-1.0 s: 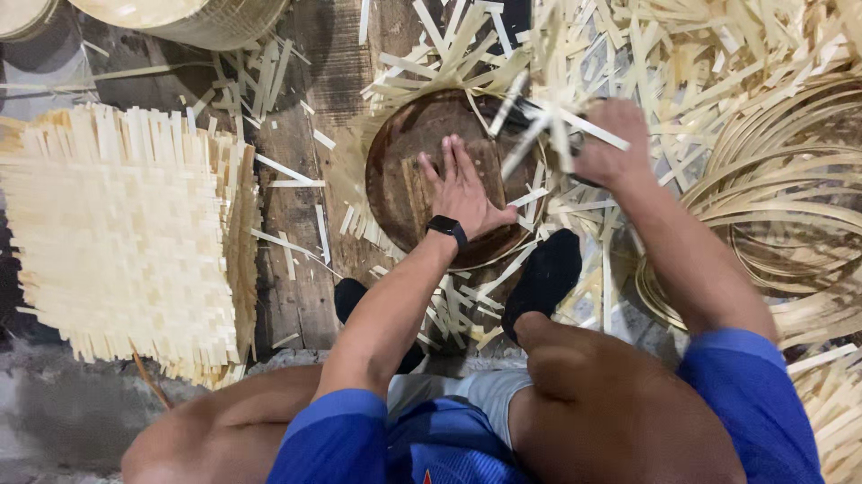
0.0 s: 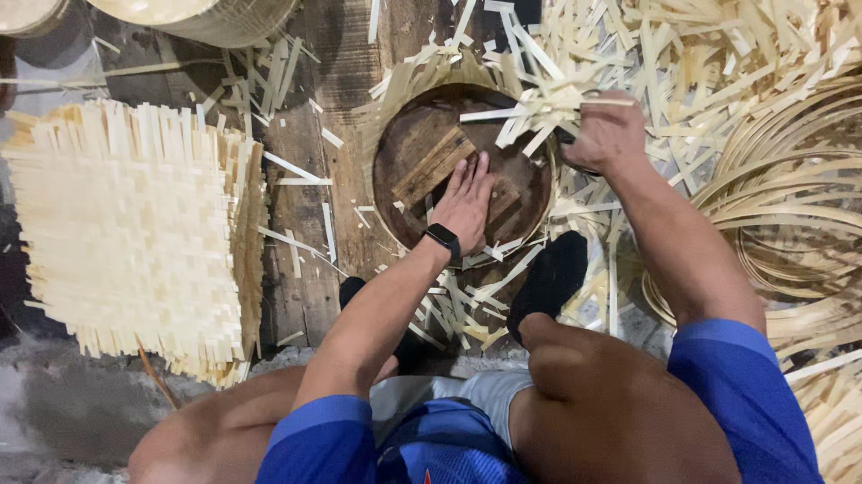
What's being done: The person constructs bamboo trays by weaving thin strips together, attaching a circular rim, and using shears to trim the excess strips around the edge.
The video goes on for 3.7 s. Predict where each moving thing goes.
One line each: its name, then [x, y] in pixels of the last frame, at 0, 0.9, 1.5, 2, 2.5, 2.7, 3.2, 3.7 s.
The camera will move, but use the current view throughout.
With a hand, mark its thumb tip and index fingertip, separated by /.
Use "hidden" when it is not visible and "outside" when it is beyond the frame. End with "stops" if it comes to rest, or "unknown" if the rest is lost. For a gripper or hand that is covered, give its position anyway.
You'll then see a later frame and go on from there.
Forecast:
black metal shears: [555, 126] [550, 121] [551, 126] [556, 128] [553, 128] [580, 125] [641, 95] [652, 105]
round bamboo tray with brown mold: [462, 175] [458, 177] [461, 185] [456, 186] [449, 187] [447, 190] [446, 193] [453, 198]
left hand: [476, 218]/[488, 173] [487, 138]/[399, 157] [506, 174]/[414, 145] [501, 208]/[438, 134] [489, 235]/[460, 138] [482, 243]/[470, 145] [478, 203]/[487, 163] [459, 102]/[451, 109]
right hand: [573, 146]/[600, 133] [578, 154]/[607, 134] [584, 158]/[596, 135] [597, 154]/[613, 145] [577, 146]/[597, 147] [588, 151]/[629, 151] [629, 142]/[673, 138] [539, 181]/[541, 182]

